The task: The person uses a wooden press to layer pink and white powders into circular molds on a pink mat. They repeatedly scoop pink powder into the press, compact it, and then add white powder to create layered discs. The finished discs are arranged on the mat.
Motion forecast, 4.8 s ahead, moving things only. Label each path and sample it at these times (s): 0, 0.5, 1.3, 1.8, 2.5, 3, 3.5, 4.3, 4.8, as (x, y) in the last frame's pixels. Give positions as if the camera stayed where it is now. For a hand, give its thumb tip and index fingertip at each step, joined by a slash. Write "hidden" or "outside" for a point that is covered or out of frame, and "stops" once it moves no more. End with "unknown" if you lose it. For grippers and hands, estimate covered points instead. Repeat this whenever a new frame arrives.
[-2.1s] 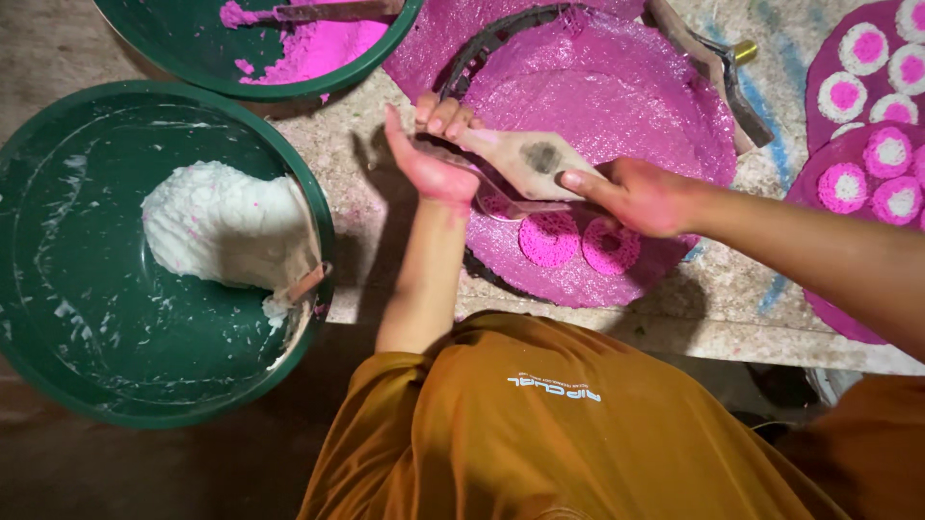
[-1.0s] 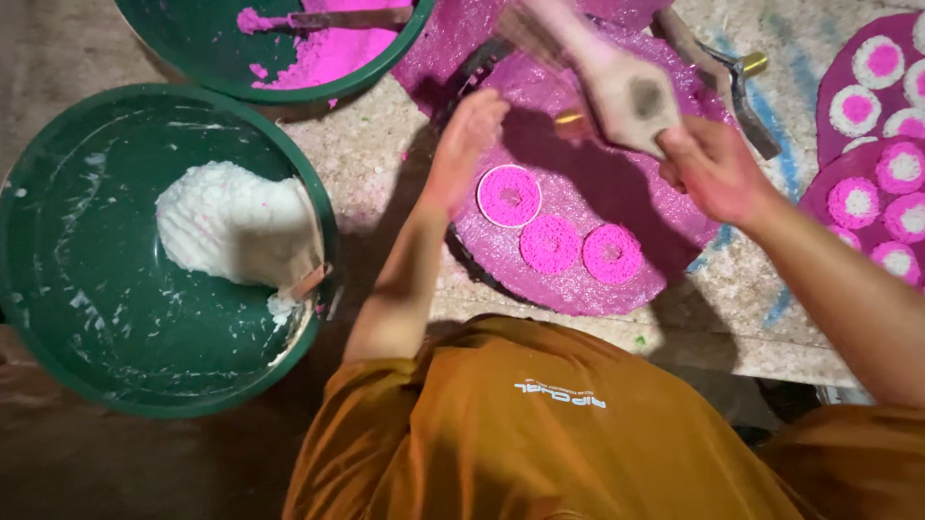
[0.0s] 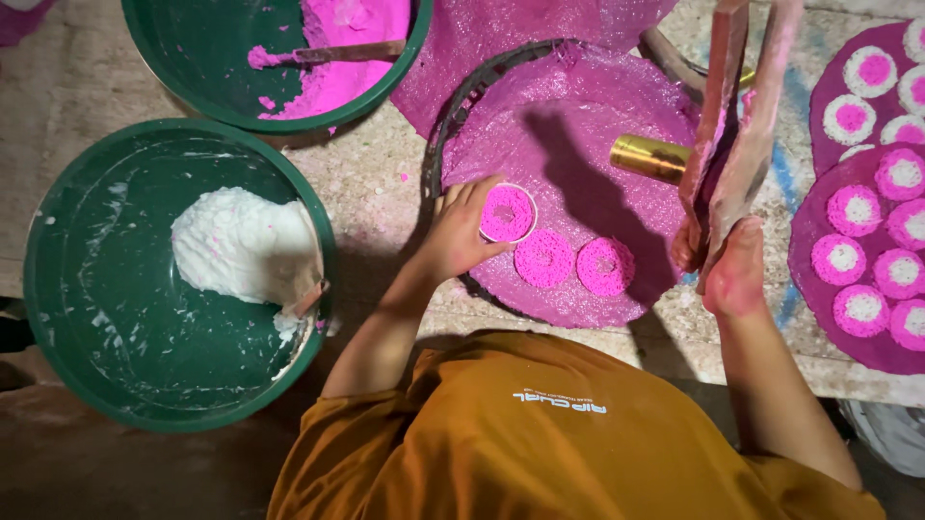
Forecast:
wooden press with brass nozzle: (718, 162) (715, 165) (726, 173) (730, 175) (722, 179) (630, 186) (332, 99) outside outside
white ring mold: (506, 214) (504, 208) (506, 199) (504, 127) (475, 130) stops
left hand: (510, 247)/(502, 172) (507, 216)/(520, 195) (507, 239)/(507, 166) (517, 185)/(520, 167) (507, 182)/(519, 174) (490, 199)/(513, 158) outside outside (48, 13)/outside
right hand: (766, 223)/(695, 228) (753, 224)/(683, 236) (762, 237)/(689, 240) (765, 239)/(693, 221) (756, 240)/(684, 224) (647, 224)/(604, 291) (438, 109)/(375, 166) outside/(242, 12) outside

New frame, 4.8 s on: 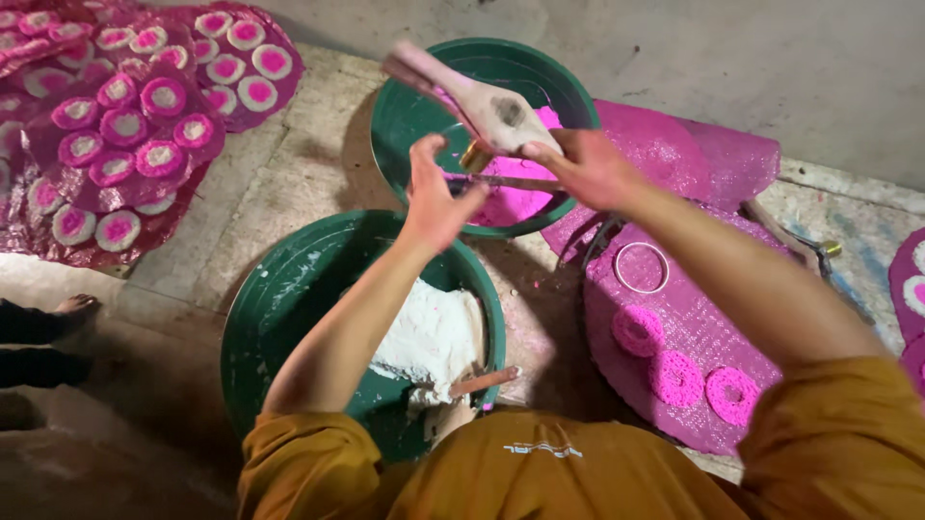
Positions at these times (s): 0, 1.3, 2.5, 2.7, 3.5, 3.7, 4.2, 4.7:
wooden press with brass nozzle: (494, 118) (580, 352) (498, 259) (416, 153) (406, 146) (406, 149) (413, 145) (505, 227)
pink-stained wooden spatula: (506, 182) (506, 182) (506, 182) (501, 185) (521, 200) (517, 230) (567, 202) (644, 213)
left hand: (476, 164)/(454, 140) (574, 394)/(586, 389) (513, 301)/(514, 294) (442, 178)/(433, 166) (436, 158)/(407, 131) (438, 159)/(408, 133) (443, 155)/(415, 126) (541, 253)/(538, 231)
right hand: (529, 155)/(539, 154) (765, 332)/(781, 304) (712, 225)/(698, 184) (543, 185)/(538, 171) (558, 219)/(528, 207) (556, 244)/(525, 231) (609, 212)/(590, 206) (597, 247)/(569, 234)

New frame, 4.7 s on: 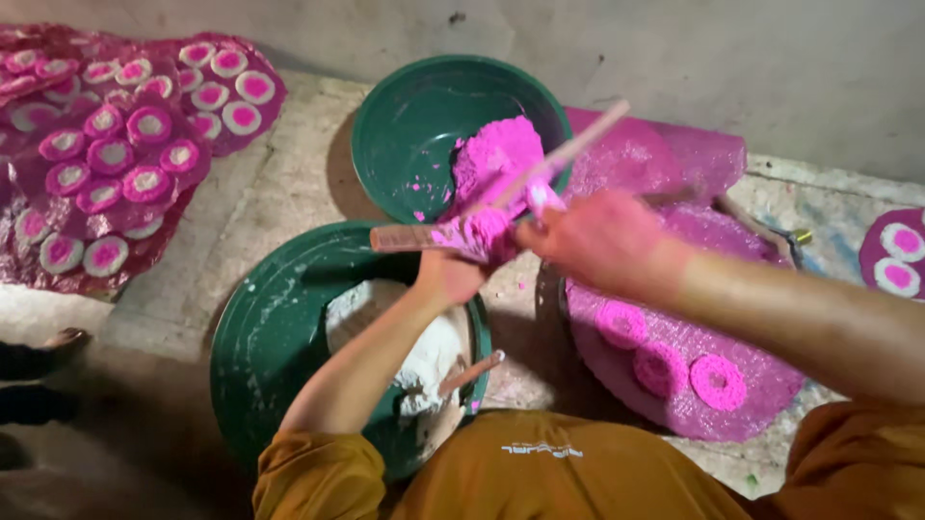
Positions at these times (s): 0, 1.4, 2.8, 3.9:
wooden press with brass nozzle: (477, 228) (428, 218) (360, 161) (726, 371)
pink-stained wooden spatula: (607, 207) (530, 221) (532, 161) (554, 193)
left hand: (513, 251)/(510, 230) (470, 216)/(435, 180) (402, 183)/(394, 164) (678, 377)/(701, 353)
right hand: (563, 242)/(537, 231) (600, 265)/(583, 221) (560, 177)/(547, 146) (788, 463)/(734, 345)

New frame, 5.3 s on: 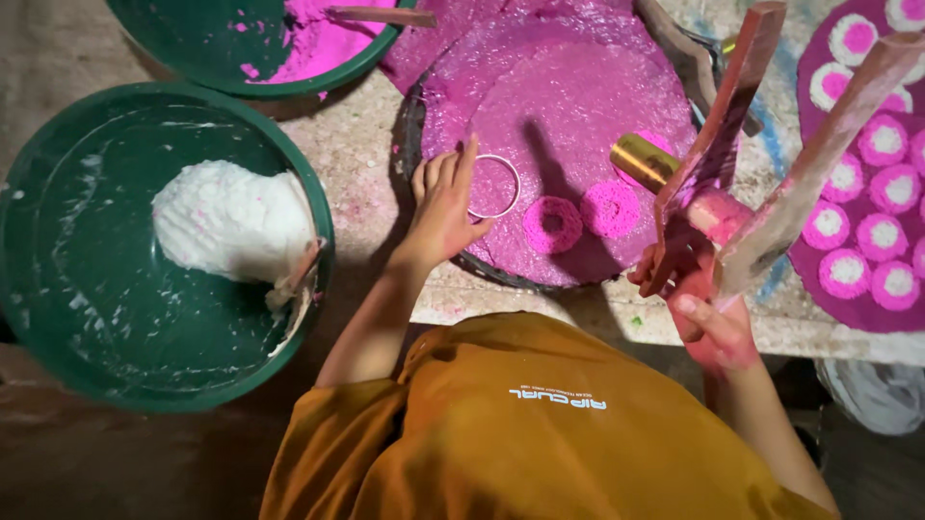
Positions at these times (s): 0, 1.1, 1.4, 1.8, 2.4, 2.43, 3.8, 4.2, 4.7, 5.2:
wooden press with brass nozzle: (723, 209) (542, 156) (500, 160) (508, 140) (527, 133) (524, 131) (733, 175) (748, 181) (730, 175) (635, 159)
white ring mold: (488, 186) (470, 179) stops
round tray lined with pink mat: (556, 152) (556, 152) (556, 152) (556, 152) (556, 152) (556, 152) (556, 152) (551, 147) (542, 140) (529, 160)
left hand: (494, 221)/(472, 135) (397, 88)/(417, 79) (366, 97)/(383, 94) (376, 76)/(397, 73) (395, 71)/(418, 73) (393, 66)/(417, 66) (518, 107)/(461, 11) (460, 125)/(472, 96) (468, 132)/(465, 90) (405, 191)/(366, 135)
right hand: (685, 309)/(668, 248) (611, 165)/(600, 225) (551, 170)/(567, 235) (548, 159)/(556, 166) (565, 159)/(576, 172) (563, 157)/(570, 165) (755, 267)/(719, 222) (772, 274)/(715, 222) (754, 264)/(698, 209) (649, 211)/(623, 239)

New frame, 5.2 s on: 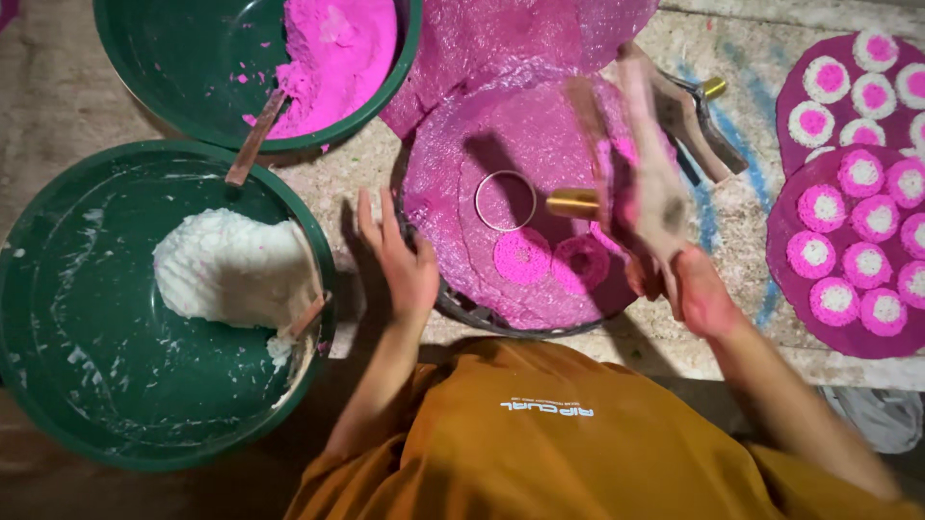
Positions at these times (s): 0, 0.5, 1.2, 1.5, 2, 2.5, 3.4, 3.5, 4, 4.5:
wooden press with brass nozzle: (643, 195) (530, 175) (518, 165) (509, 172) (552, 123) (655, 128) (791, 240) (793, 247) (580, 323) (430, 508)
white ring mold: (504, 201) (504, 201) (504, 201) (504, 201) (504, 201) (505, 194) (562, 184) (560, 183) (546, 187) (546, 187)
left hand: (421, 233)/(383, 183) (396, 116)/(431, 128) (400, 111)/(428, 127) (386, 110)/(419, 130) (439, 96)/(474, 86) (501, 232)/(501, 154) (551, 216)/(567, 186) (542, 214)/(550, 207) (585, 327)/(585, 303) (408, 473)/(403, 462)
right hand: (662, 244)/(636, 271) (573, 185)/(590, 227) (550, 184)/(580, 189) (539, 190)/(546, 187) (588, 143)/(606, 155) (700, 185)/(647, 184) (809, 309)/(745, 283) (816, 318)/(749, 292) (639, 388)/(665, 332) outside/(537, 456)

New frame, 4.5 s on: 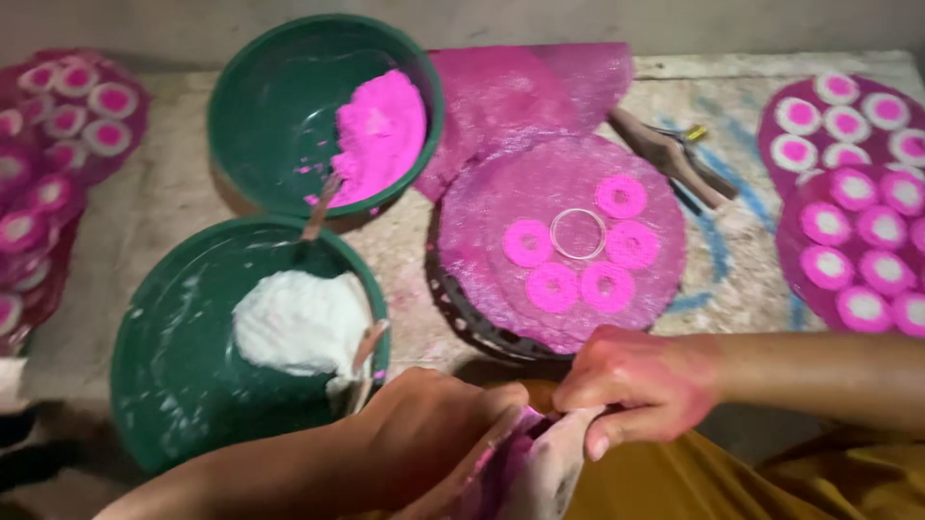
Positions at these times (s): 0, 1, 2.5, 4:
wooden press with brass nozzle: (528, 462) (200, 147) (309, 211) (260, 151)
pink-stained wooden spatula: (321, 208) (325, 196) (377, 170) (350, 211)
left hand: (504, 436)/(498, 431) (235, 154)/(234, 150) (332, 214)/(323, 190) (280, 143)/(197, 111)
right hand: (601, 465)/(614, 417) (332, 206)/(343, 201) (317, 214)/(295, 196) (359, 228)/(344, 198)

